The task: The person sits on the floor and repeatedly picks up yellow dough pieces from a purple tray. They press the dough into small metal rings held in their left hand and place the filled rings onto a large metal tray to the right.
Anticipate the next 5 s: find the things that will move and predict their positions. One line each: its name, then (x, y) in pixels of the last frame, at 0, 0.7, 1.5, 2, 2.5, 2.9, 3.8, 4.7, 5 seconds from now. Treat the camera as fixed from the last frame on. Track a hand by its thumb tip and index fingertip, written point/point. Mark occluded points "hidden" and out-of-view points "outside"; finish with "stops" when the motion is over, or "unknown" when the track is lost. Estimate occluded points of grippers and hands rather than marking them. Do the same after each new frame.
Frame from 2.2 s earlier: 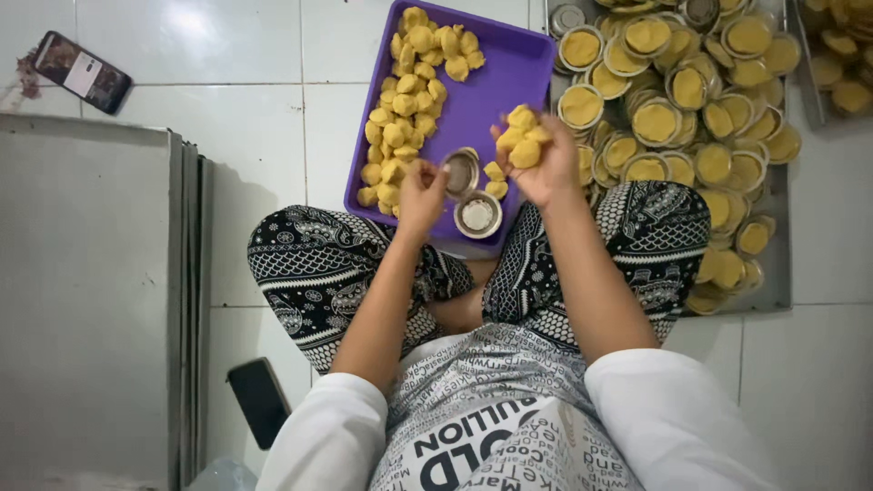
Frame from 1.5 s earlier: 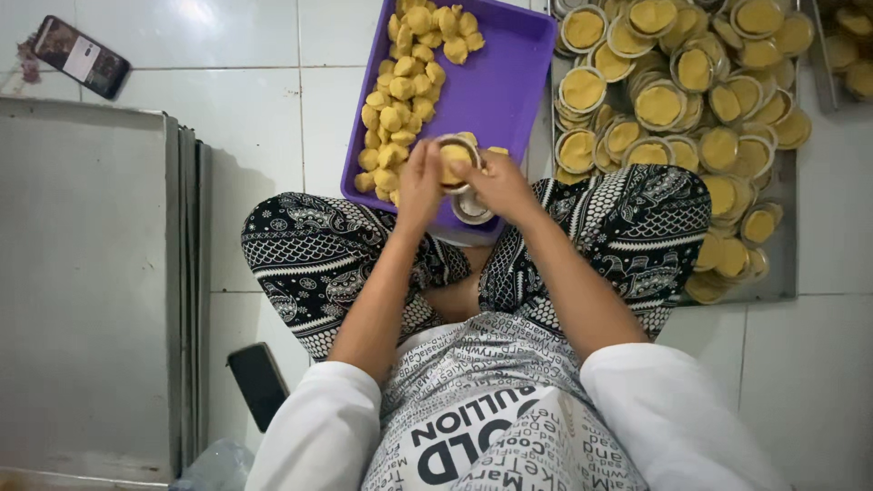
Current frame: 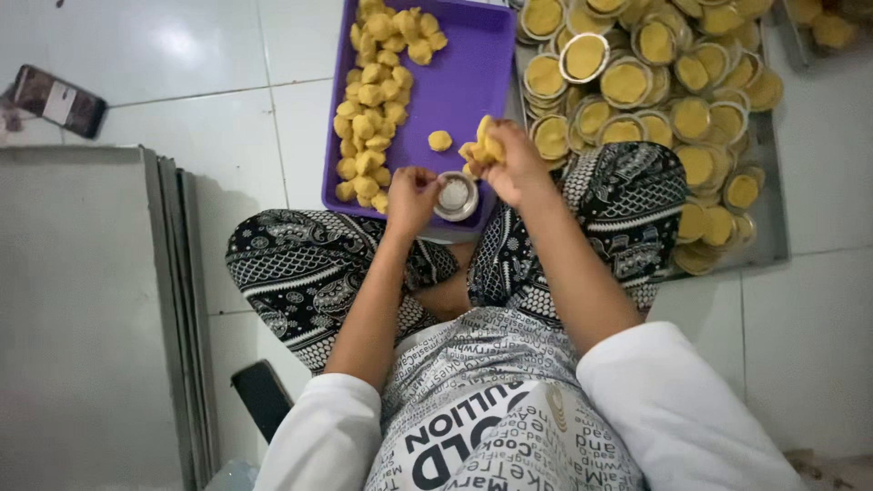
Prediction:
small round metal mold: (454, 195) (433, 169) (426, 153) (431, 158) (562, 58) (580, 65) stops
small round metal mold: hidden (455, 199) (455, 199) (455, 199) (455, 199) (458, 192) (434, 153) (434, 162) (438, 161)
handful of yellow dough pieces: (480, 147) (473, 161) (464, 177) (463, 180) (541, 102) (518, 106) (432, 152) (433, 163) (437, 162)
left hand: (442, 181)/(431, 180) (421, 152)/(428, 147) (423, 156)/(414, 137) (430, 146)/(424, 136) (447, 177)/(449, 167) (447, 176)/(432, 177) (440, 155)/(422, 139) (423, 145)/(413, 137) (419, 147)/(414, 150)
right hand: (491, 129)/(494, 129) (424, 167)/(431, 177) (443, 147)/(439, 144) (440, 153)/(446, 166) (555, 63)/(547, 78) (521, 88)/(528, 83) (442, 144)/(436, 164) (435, 145)/(440, 140) (438, 150)/(443, 148)

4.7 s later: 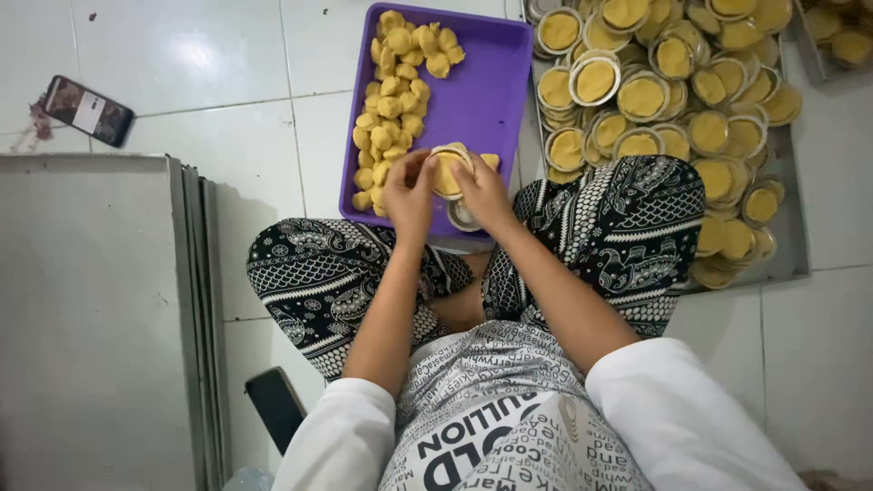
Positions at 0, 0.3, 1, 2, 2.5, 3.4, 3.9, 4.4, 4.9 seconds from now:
small round metal mold: (449, 173) (453, 172) (627, 35) hidden hidden hidden hidden hidden hidden
small round metal mold: hidden hidden (432, 165) (452, 161) (459, 172) hidden hidden hidden hidden
small round metal mold: hidden hidden (470, 208) (470, 208) (470, 208) (470, 208) (470, 208) (470, 196) (457, 176)
handful of yellow dough pieces: (447, 175) (451, 174) (626, 35) hidden hidden hidden hidden hidden hidden
few yellow dough pieces: (482, 162) (482, 162) (482, 162) (482, 162) (482, 162) (482, 162) (489, 154) (497, 146) (467, 184)
left hand: (438, 157)/(428, 149) (435, 159)/(429, 162) (427, 156)/(419, 141) (445, 155)/(443, 155) (451, 158)/(450, 146) (464, 194)/(468, 180) (460, 194)/(460, 185) (456, 186)/(448, 189) (451, 163)/(454, 162)
right hand: (451, 157)/(455, 152) (453, 162)/(458, 160) (629, 44)/(641, 31) (444, 158)/(452, 155) (454, 151)/(450, 158) (544, 96)/(545, 90) (481, 175)/(466, 170) (494, 143)/(500, 120) (454, 168)/(453, 171)

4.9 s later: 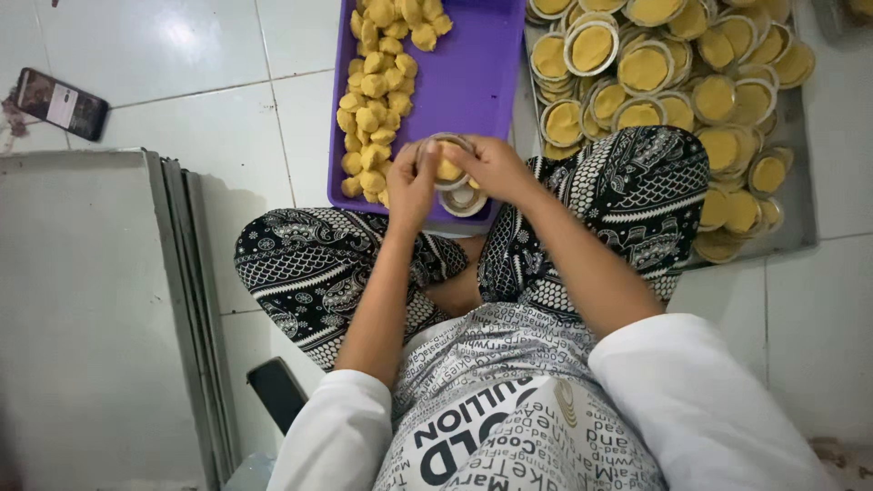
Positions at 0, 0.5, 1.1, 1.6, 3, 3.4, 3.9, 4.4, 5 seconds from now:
small round metal mold: (447, 161) (443, 148) (632, 10) hidden hidden hidden hidden hidden hidden
small round metal mold: (464, 198) (464, 198) (464, 198) (464, 192) (443, 148) (458, 152) outside hidden hidden
few yellow dough pieces: (458, 169) (529, 128) (623, 73) (581, 79) (464, 183) (494, 147) (535, 97) (580, 43) (455, 138)
left hand: (440, 148)/(444, 146) (429, 148)/(425, 119) (462, 176)/(469, 164) (450, 178)/(444, 177) (423, 145)/(420, 136) (461, 152)/(437, 131) (451, 159)/(457, 148) (449, 178)/(449, 172) (449, 172)/(446, 164)
right hand: (443, 152)/(444, 155) (443, 158)/(447, 163) (630, 18)/(623, 40) (584, 81)/(590, 62) (452, 151)/(447, 146) (470, 126)/(456, 140) outside/(616, 10) (583, 47)/(591, 32) (459, 138)/(463, 130)

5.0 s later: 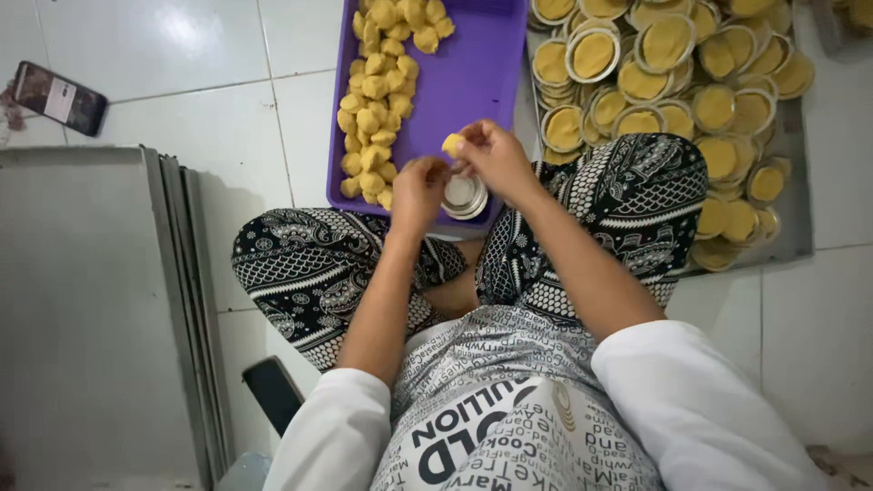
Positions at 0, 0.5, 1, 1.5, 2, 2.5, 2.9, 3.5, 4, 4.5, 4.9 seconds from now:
small round metal mold: (462, 192) (466, 198) (441, 165) (452, 182) (496, 102) outside stops
small round metal mold: hidden hidden hidden hidden (462, 207) (462, 207) (462, 207) (462, 207) (462, 207) (440, 175) (437, 175)
few yellow dough pieces: (454, 143) (472, 134) (440, 167) (452, 182) (496, 102) hidden hidden hidden hidden hidden hidden
yellow dough piece: outside outside outside outside outside outside outside outside (444, 102) (459, 157) (440, 178)
left hand: (448, 177)/(445, 169) (451, 186)/(444, 182) (444, 164)/(435, 158) (440, 170)/(437, 154) (428, 144)/(445, 136) (394, 109)/(414, 102) (399, 110)/(417, 104) (445, 164)/(454, 157) (453, 199)/(459, 190) (432, 177)/(427, 180) (427, 166)/(427, 173)
right hand: (458, 144)/(463, 136) (477, 128)/(482, 125) (450, 165)/(470, 153) (459, 165)/(441, 172) (498, 98)/(512, 88) outside outside outside (437, 102)/(439, 98) (448, 174)/(464, 149) (427, 183)/(440, 165)

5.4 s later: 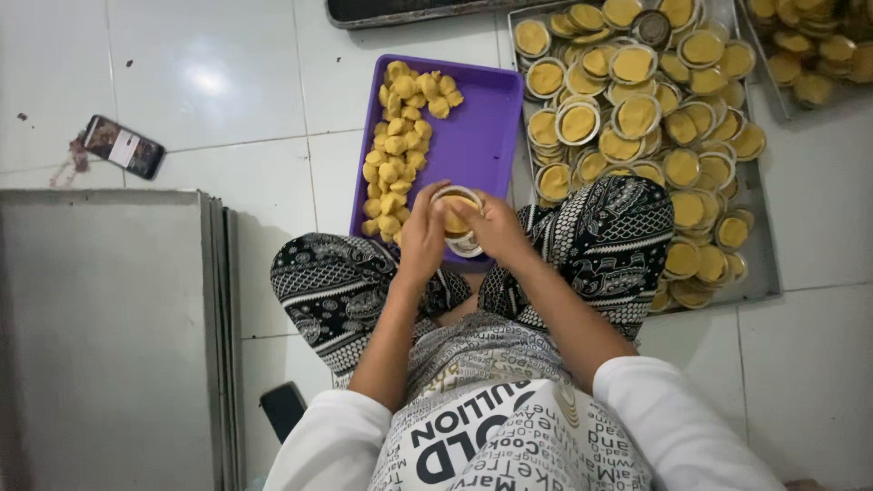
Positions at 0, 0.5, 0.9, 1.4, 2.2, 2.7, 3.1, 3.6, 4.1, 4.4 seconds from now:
small round metal mold: (457, 213) (554, 117) (544, 68) stops
stack of metal molds: outside outside outside outside outside (449, 128) (445, 174) (446, 200) stops
yellow dough piece: (457, 215) (558, 111) hidden hidden hidden hidden hidden hidden hidden hidden
left hand: (442, 200)/(444, 187) (454, 175)/(459, 165) (438, 118)/(443, 115) (415, 124)/(421, 121) (410, 111)/(419, 114) (399, 144)/(398, 145) (417, 171)/(414, 173) (430, 195)/(424, 186) (432, 194)/(424, 192) (435, 197)/(425, 198)
right hand: (454, 201)/(452, 202) (559, 110)/(573, 93) outside outside outside (444, 126)/(456, 129) (442, 174)/(464, 161) (442, 179)/(442, 165) (406, 152)/(411, 132) (424, 156)/(430, 135)

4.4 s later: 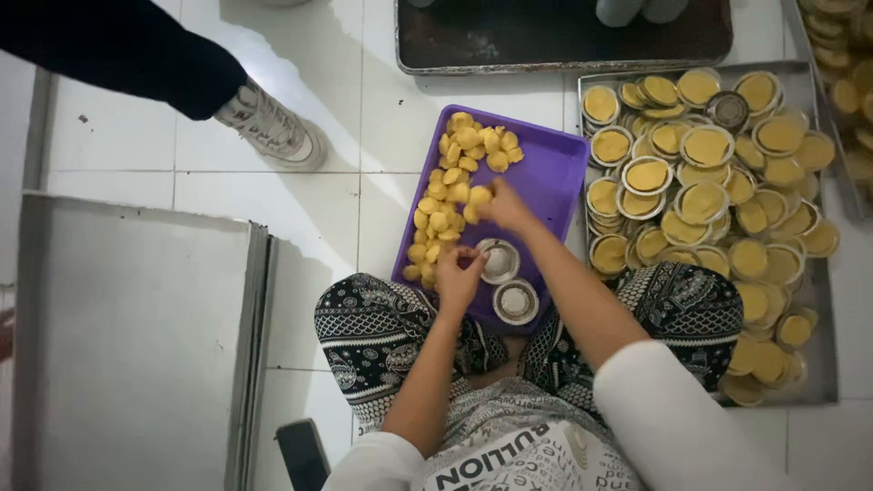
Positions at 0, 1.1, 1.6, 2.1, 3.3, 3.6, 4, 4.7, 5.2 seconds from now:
small round metal mold: (496, 259) (506, 261) (530, 272) (735, 207) stops
small round metal mold: hidden hidden hidden (503, 256) (499, 252) (515, 254) (601, 198) hidden hidden
small round metal mold: hidden hidden hidden hidden hidden hidden (512, 259) (491, 245) (504, 257)
handful of yellow dough pieces: (477, 203) (519, 289) (548, 302) (666, 204) (544, 256) (569, 247) (596, 237) (532, 240) (511, 260)
left hand: (485, 255)/(474, 254) (503, 255)/(500, 239) (525, 270)/(523, 243) (514, 281)/(513, 273) (507, 251)/(494, 245) (519, 261)/(507, 238) (505, 240)/(512, 228) (487, 241)/(477, 241) (504, 244)/(496, 240)
right hand: (478, 211)/(486, 190) (516, 248)/(503, 263) (539, 269)/(532, 266) (688, 183)/(673, 186) (514, 256)/(528, 249) (527, 255)/(514, 263) (624, 206)/(603, 218) (529, 246)/(540, 229) (521, 252)/(520, 249)

